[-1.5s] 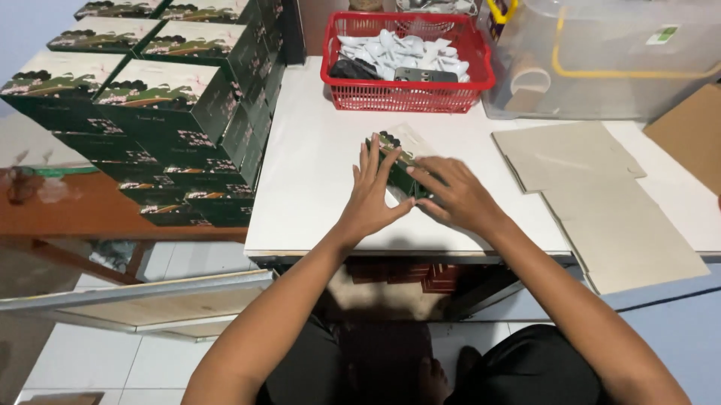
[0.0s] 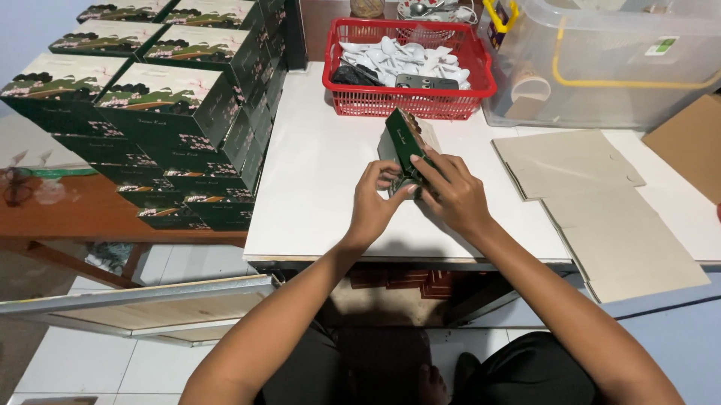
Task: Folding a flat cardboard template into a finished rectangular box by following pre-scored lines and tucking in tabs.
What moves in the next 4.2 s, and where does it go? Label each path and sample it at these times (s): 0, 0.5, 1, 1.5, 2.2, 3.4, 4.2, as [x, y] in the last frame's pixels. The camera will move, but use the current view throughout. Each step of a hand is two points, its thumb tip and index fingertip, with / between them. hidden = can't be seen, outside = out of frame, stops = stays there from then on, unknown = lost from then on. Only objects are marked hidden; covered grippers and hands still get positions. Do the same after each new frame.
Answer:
green and cream printed cardboard box: [408, 150] [404, 152] [401, 157] [409, 159] [421, 171] [429, 176] [406, 168]
left hand: [414, 187]/[399, 171] [422, 185]/[415, 180] [423, 208]/[417, 188] [410, 197]/[388, 166] [390, 182]/[386, 164] [388, 203]/[392, 172] [350, 180]/[344, 151]
right hand: [421, 184]/[413, 160] [421, 180]/[415, 156] [416, 186]/[412, 165] [414, 194]/[410, 180] [433, 202]/[433, 180] [444, 203]/[432, 178] [424, 192]/[420, 148]

